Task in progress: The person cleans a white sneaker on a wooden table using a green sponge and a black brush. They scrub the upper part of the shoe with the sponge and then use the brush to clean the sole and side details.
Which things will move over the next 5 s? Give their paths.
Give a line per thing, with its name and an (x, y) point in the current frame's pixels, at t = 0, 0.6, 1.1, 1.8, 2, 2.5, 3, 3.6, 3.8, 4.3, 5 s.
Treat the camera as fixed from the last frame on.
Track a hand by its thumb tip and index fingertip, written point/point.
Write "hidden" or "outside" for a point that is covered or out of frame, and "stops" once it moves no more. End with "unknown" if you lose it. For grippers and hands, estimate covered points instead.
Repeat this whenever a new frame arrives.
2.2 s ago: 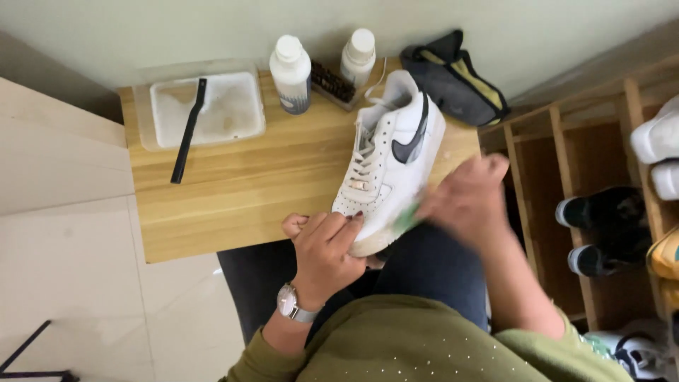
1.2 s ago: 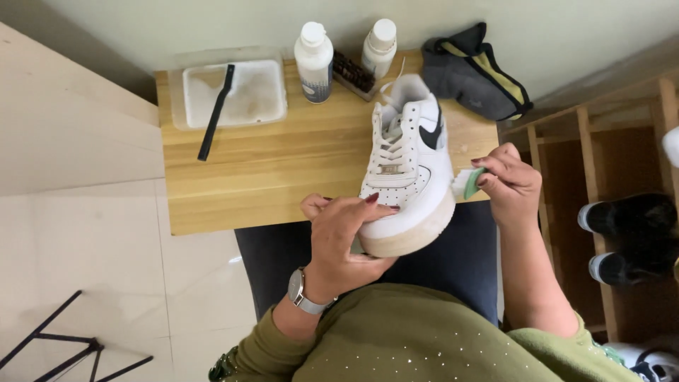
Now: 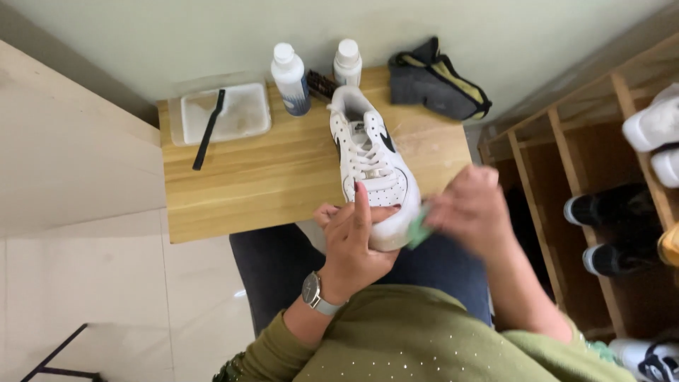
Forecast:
white sneaker with black swoosh: (371, 168) (368, 156) (367, 152) (364, 147) (368, 147) (369, 145) (366, 141) (359, 142) (358, 142) (353, 146) (344, 157)
green scrub brush with white bristles: (418, 229) (420, 204) (402, 226) (393, 220) (405, 210) (396, 221) (411, 197) (394, 211) (393, 206) (391, 215) (370, 183)
left hand: (398, 227)/(361, 186) (393, 210)/(352, 174) (397, 209)/(344, 170) (402, 205)/(341, 161) (393, 204)/(343, 163) (400, 204)/(345, 162) (392, 195)/(336, 155) (390, 197)/(325, 156) (388, 201)/(319, 156) (374, 204)/(300, 159) (306, 232)/(324, 207)
right hand: (429, 208)/(430, 209) (422, 202)/(427, 185) (405, 223)/(410, 206) (395, 221)/(402, 202) (409, 210)/(415, 191) (399, 219)/(404, 202) (413, 196)/(419, 179) (395, 213)/(401, 191) (401, 206)/(408, 182) (392, 219)/(396, 197) (381, 185)/(377, 168)

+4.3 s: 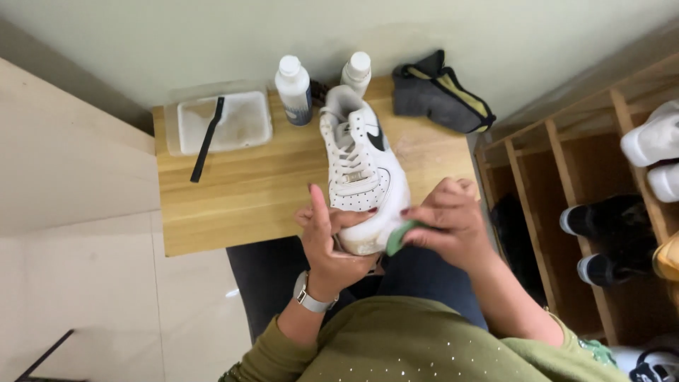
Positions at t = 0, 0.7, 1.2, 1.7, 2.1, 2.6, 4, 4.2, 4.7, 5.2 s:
white sneaker with black swoosh: (365, 170) (350, 174) (348, 173) (366, 173) (365, 169) (370, 167) (436, 122) (399, 176) (395, 197) (405, 185)
green scrub brush with white bristles: (398, 237) (375, 200) (376, 186) (370, 200) (410, 155) (404, 163) (528, 154) (470, 168) (416, 223) (439, 212)
left hand: (384, 228)/(311, 184) (310, 251)/(329, 226) (308, 248)/(326, 227) (317, 236)/(315, 218) (336, 229)/(327, 187) (338, 228)/(336, 197) (418, 170)/(424, 53) (393, 210)/(366, 139) (410, 230)/(364, 170) (439, 217)/(365, 168)
right hand: (399, 241)/(403, 219) (386, 203)/(382, 185) (386, 187)/(382, 173) (377, 201)/(382, 189) (416, 156)/(423, 146) (412, 167)/(417, 162) (542, 154)/(546, 140) (479, 166)/(485, 150) (427, 222)/(430, 199) (451, 212)/(460, 197)

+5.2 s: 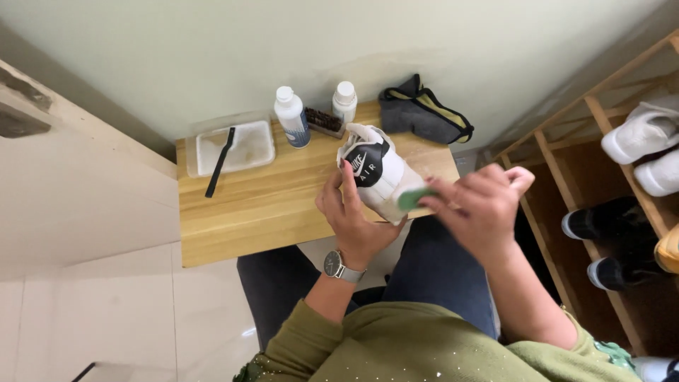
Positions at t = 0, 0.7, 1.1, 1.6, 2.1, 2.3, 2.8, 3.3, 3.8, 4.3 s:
white sneaker with black swoosh: (379, 174) (357, 178) (343, 194) (355, 194) (357, 187) (356, 186) (360, 182) (387, 177) (384, 180) (377, 187)
green scrub brush with white bristles: (413, 198) (407, 186) (420, 180) (363, 241) (405, 194) (384, 198) (399, 212) (484, 177) (465, 174) (440, 173)
left hand: (412, 202)/(343, 161) (386, 214)/(321, 182) (351, 245)/(277, 213) (367, 243)/(300, 211) (363, 236)/(300, 207) (365, 235)/(302, 208) (362, 231)/(321, 204) (418, 221)/(449, 227) (370, 239)/(413, 254) (400, 262)/(353, 225)
right hand: (423, 198)/(428, 183) (418, 186)/(424, 176) (425, 182)/(436, 173) (379, 232)/(389, 226) (414, 190)/(424, 184) (391, 191)/(402, 191) (403, 202)/(406, 194) (500, 170)/(498, 165) (480, 167)/(480, 162) (447, 167)/(446, 161)

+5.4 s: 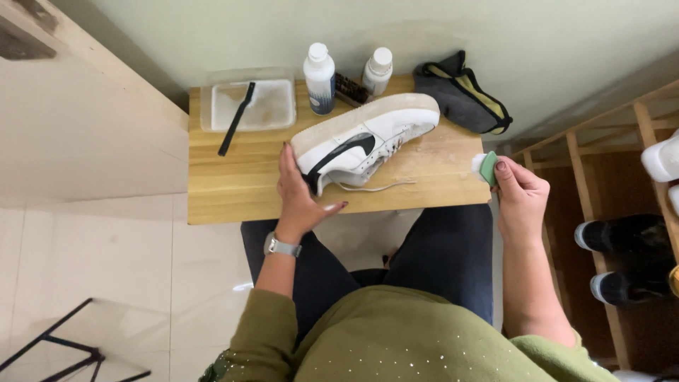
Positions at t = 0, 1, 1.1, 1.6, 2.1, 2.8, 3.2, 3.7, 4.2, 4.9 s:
white sneaker with black swoosh: (363, 141) (382, 164) (382, 161) (381, 164) (377, 166) (380, 166) (381, 159) (380, 167) (384, 165) (385, 154)
green scrub brush with white bristles: (487, 168) (420, 147) (390, 166) (400, 146) (381, 156) (395, 150) (353, 178) (381, 156) (396, 151) (358, 181)
left hand: (345, 208)/(287, 145) (361, 211)/(329, 164) (368, 207)/(331, 165) (366, 207)/(329, 169) (365, 207)/(328, 171) (359, 220)/(327, 167) (359, 219)/(327, 167) (353, 211)/(327, 165) (360, 220)/(329, 167) (360, 217)/(325, 166)
right hand: (497, 162)/(497, 156) (432, 143)/(427, 139) (409, 158)/(404, 161) (413, 141)/(412, 134) (406, 153)/(393, 151) (405, 144)/(408, 138) (365, 176)/(368, 170) (410, 151)/(412, 145) (407, 148)/(415, 149) (420, 132)/(426, 128)

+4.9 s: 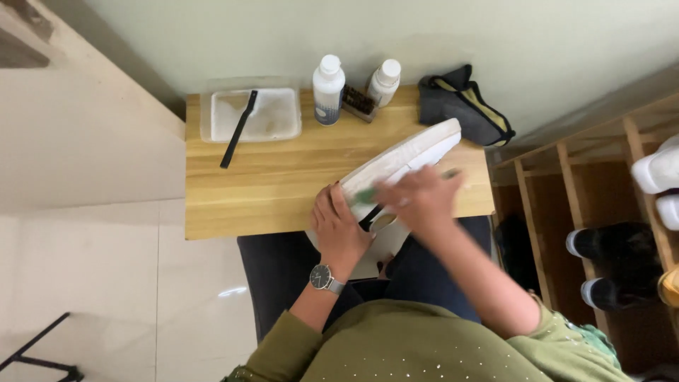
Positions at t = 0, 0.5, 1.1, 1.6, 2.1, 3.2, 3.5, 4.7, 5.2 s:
green scrub brush with white bristles: (366, 196) (378, 184) (438, 128) (398, 168) (446, 119) (445, 129) (460, 119) (426, 136) (395, 167)
left hand: (368, 232)/(335, 183) (367, 239)/(337, 184) (362, 230)/(331, 178) (381, 233)/(334, 175) (382, 213)/(357, 166) (379, 215)/(359, 167) (380, 212)/(359, 164) stops
right hand: (430, 147)/(436, 143) (384, 185)/(391, 180) (452, 134)/(457, 131) (410, 163)/(416, 162) (455, 124)/(465, 114) (458, 133)/(466, 133) (464, 122)/(474, 115) (431, 142)/(442, 137) (497, 129)/(469, 144)

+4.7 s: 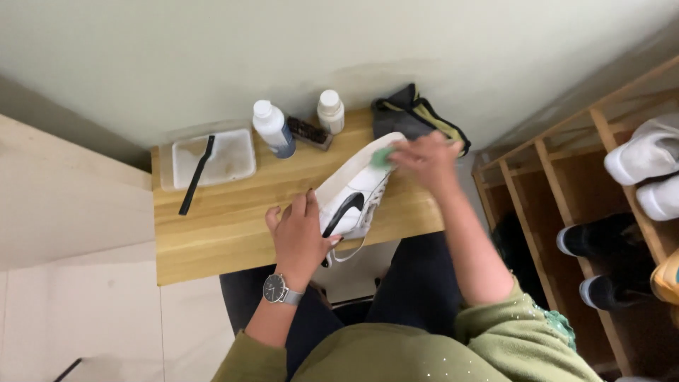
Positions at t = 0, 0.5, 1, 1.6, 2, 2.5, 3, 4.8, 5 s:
green scrub brush with white bristles: (382, 158) (340, 197) (350, 185) (351, 191) (356, 179) (344, 183) (374, 164) (389, 153) (384, 154)
right hand: (386, 164)/(399, 157) (430, 151)/(406, 168) (360, 178)/(367, 172) (373, 168)/(386, 162) (369, 175)/(377, 174) (373, 160)/(379, 158) (384, 161)/(390, 160) (392, 158)/(397, 151) (396, 157)/(400, 153)

